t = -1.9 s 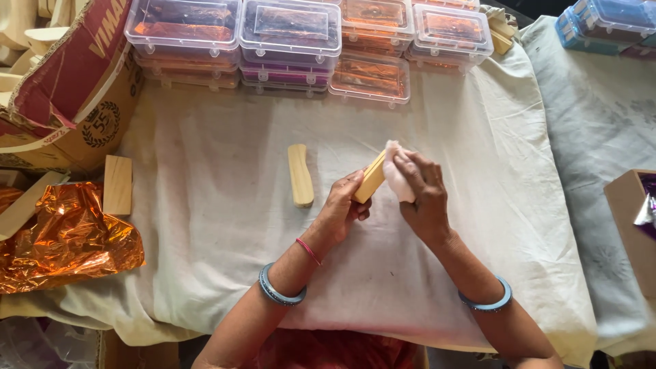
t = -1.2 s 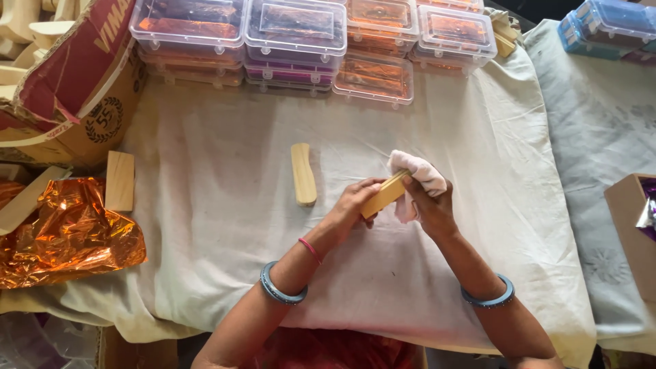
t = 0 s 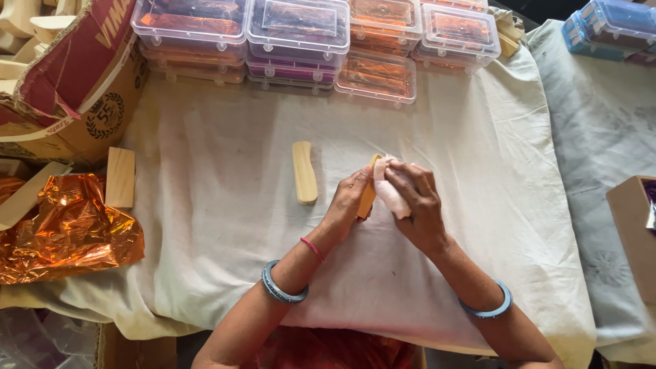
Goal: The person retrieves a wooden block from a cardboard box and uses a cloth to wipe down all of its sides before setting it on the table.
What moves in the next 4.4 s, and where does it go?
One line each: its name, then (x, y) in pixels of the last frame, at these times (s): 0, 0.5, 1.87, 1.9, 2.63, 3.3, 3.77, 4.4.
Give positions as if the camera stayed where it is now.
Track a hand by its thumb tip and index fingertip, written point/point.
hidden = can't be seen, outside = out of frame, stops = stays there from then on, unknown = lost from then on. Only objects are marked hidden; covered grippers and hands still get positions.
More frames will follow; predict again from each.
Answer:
straight wooden block: (368, 192) (377, 196) (375, 200) (376, 200) (368, 190) (364, 171) (369, 177) (376, 203)
pale pink wiping cloth: (390, 190) (406, 180) (397, 190) (401, 187) (395, 186) (376, 205) (370, 218) (401, 185)
left hand: (366, 166)/(381, 178) (379, 176)/(388, 188) (376, 176)/(382, 201) (376, 176)/(383, 201) (363, 169)/(377, 183) (355, 166)/(367, 177) (359, 168)/(372, 172) (389, 186)/(388, 199)
right hand: (389, 197)/(383, 174) (398, 189)/(398, 167) (398, 197)/(392, 174) (399, 194)/(394, 172) (399, 195)/(395, 166) (383, 216)/(367, 192) (368, 229)/(355, 216) (396, 194)/(391, 172)

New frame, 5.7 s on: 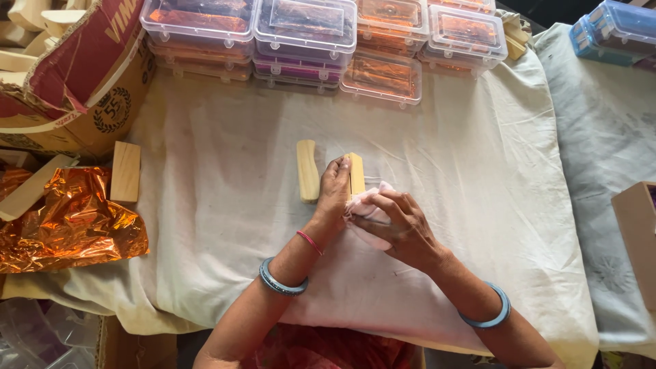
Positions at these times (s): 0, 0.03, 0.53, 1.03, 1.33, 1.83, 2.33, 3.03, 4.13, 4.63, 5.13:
straight wooden block: (357, 178) (357, 178) (367, 174) (372, 204) (363, 194) (368, 177) (360, 177) (482, 165) (482, 153) stops
curved wooden block: (308, 170) (308, 170) (308, 170) (308, 170) (308, 170) (308, 170) (308, 170) (308, 170) (381, 165) (393, 174) (383, 176)
pale pink wiping cloth: (368, 216) (368, 216) (375, 212) (405, 185) (389, 192) (373, 217) (371, 231) (382, 237) (444, 167) (417, 170) (400, 180)
left hand: (344, 158)/(353, 157) (344, 158)/(354, 157) (353, 156)/(374, 162) (388, 184)/(394, 193) (365, 165)/(380, 175) (358, 162)/(372, 173) (352, 157)/(364, 159) (473, 173)/(491, 154) (374, 183)/(374, 127) (382, 198)/(371, 165) (375, 193)/(370, 172)
right hand: (371, 233)/(350, 219) (371, 231)/(351, 217) (382, 216)/(368, 192) (397, 196)/(394, 176) (384, 205)/(384, 178) (378, 229)/(361, 205) (372, 240)/(352, 227) (377, 237)/(369, 217) (431, 174)/(435, 155) (426, 176)/(418, 156) (406, 192)/(396, 167)

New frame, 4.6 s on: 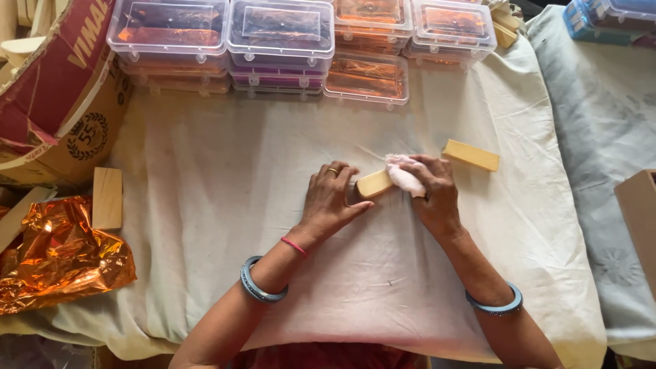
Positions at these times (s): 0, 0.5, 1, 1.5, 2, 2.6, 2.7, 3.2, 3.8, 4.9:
curved wooden block: (381, 180) (372, 182) (395, 170) (379, 168) (379, 173) (379, 175) (369, 179) (386, 173) (374, 173) (378, 169)
pale pink wiping cloth: (405, 176) (388, 187) (375, 201) (402, 174) (401, 172) (400, 176) (386, 186) (411, 167) (396, 174) (402, 169)
left hand: (370, 207)/(357, 173) (364, 201)/(357, 180) (362, 193)/(358, 178) (355, 174)/(355, 156) (368, 187)/(356, 166) (370, 188)/(359, 178) (366, 189)/(358, 180) (366, 194)/(357, 186) (362, 181)/(357, 162) (368, 190)/(361, 169)
right hand: (415, 181)/(405, 162) (395, 198)/(384, 174) (391, 206)/(372, 180) (414, 183)/(401, 158) (405, 185)/(399, 156) (404, 184)/(396, 157) (394, 194)/(382, 167) (420, 180)/(408, 151) (405, 189)/(392, 159) (413, 185)/(403, 152)

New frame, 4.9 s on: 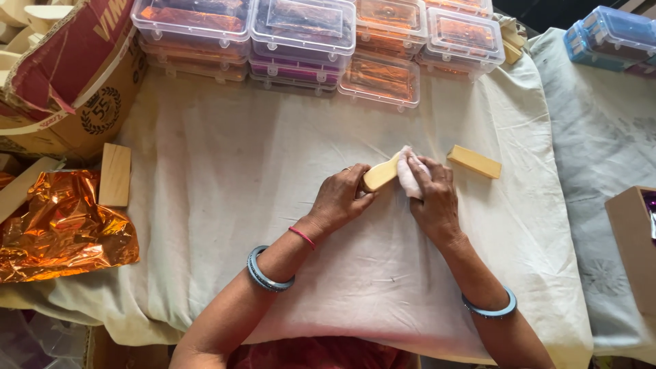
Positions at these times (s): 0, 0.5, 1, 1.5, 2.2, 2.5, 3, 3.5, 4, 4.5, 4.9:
curved wooden block: (384, 172) (385, 169) (380, 181) (392, 167) (376, 181) (382, 179) (378, 180) (380, 186) (382, 190) (372, 172) (365, 164)
pale pink wiping cloth: (408, 174) (401, 179) (396, 186) (392, 188) (394, 187) (403, 180) (414, 186) (394, 207) (405, 183) (377, 207) (383, 212)
left hand: (374, 192)/(368, 171) (376, 189)/(372, 170) (371, 195)/(366, 190) (373, 198)/(366, 189) (374, 197)/(375, 175) (379, 196)/(375, 173) (389, 194)/(380, 165) (380, 203)/(392, 174) (385, 187)/(388, 167) (345, 159)/(379, 161) (366, 177)/(365, 151)
right hand: (417, 190)/(410, 158) (409, 193)/(399, 160) (405, 198)/(392, 168) (402, 200)/(392, 169) (403, 199)/(393, 169) (408, 195)/(399, 166) (414, 193)/(412, 166) (385, 212)/(382, 197) (391, 194)/(401, 159) (369, 223)/(367, 187) (381, 220)/(369, 206)

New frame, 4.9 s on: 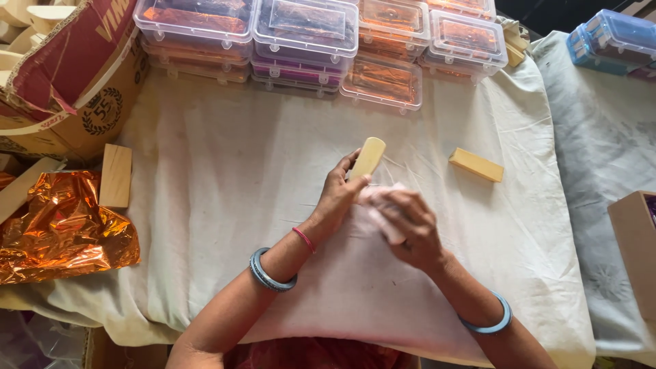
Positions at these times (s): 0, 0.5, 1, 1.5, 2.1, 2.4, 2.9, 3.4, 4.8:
curved wooden block: (366, 164) (385, 181) (370, 182) (382, 175) (382, 186) (383, 187) (375, 191) (373, 171) (377, 210)
pale pink wiping cloth: (383, 212) (416, 178) (386, 195) (377, 211) (405, 186) (409, 184) (395, 190) (399, 190) (409, 203)
left hand: (367, 177)/(365, 151) (379, 201)/(390, 168) (355, 158)/(382, 160) (361, 163)/(384, 159) (379, 204)/(382, 155) (371, 200)/(381, 150) (367, 200)/(376, 147) (376, 177)/(365, 148) (399, 210)/(400, 204)
right hand: (381, 220)/(369, 206) (412, 183)/(416, 159) (390, 204)/(379, 185) (381, 224)/(360, 213) (415, 191)/(404, 172) (417, 189)/(408, 169) (405, 198)/(393, 176) (391, 196)/(399, 171) (416, 186)/(400, 182)

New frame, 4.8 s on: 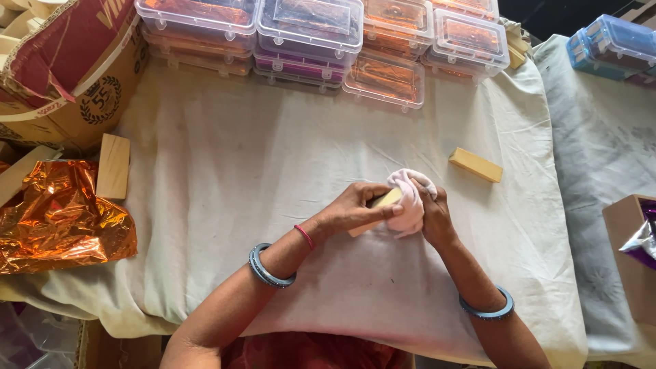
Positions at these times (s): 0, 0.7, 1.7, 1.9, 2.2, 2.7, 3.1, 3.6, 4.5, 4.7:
curved wooden block: (378, 208) (356, 216) (356, 176) (359, 176) (363, 177) (367, 191) (366, 190) (372, 178) (356, 178) (381, 172)
pale pink wiping cloth: (409, 202) (383, 191) (362, 216) (371, 215) (373, 206) (387, 194) (380, 202) (370, 214) (366, 215) (378, 205)
left hand: (400, 209)/(400, 202) (366, 162)/(390, 188) (346, 153)/(364, 164) (349, 153)/(367, 165) (356, 158)/(371, 168) (368, 169)/(385, 176) (367, 165)/(380, 185) (361, 158)/(382, 182) (348, 157)/(364, 158) (367, 163)/(384, 179)
right hand: (417, 185)/(401, 180) (370, 211)/(396, 164) (370, 233)/(351, 225) (377, 224)/(361, 217) (382, 216)/(367, 209) (393, 203)/(377, 188) (386, 211)/(368, 200) (378, 225)/(357, 213) (375, 225)/(357, 211) (387, 213)/(369, 201)

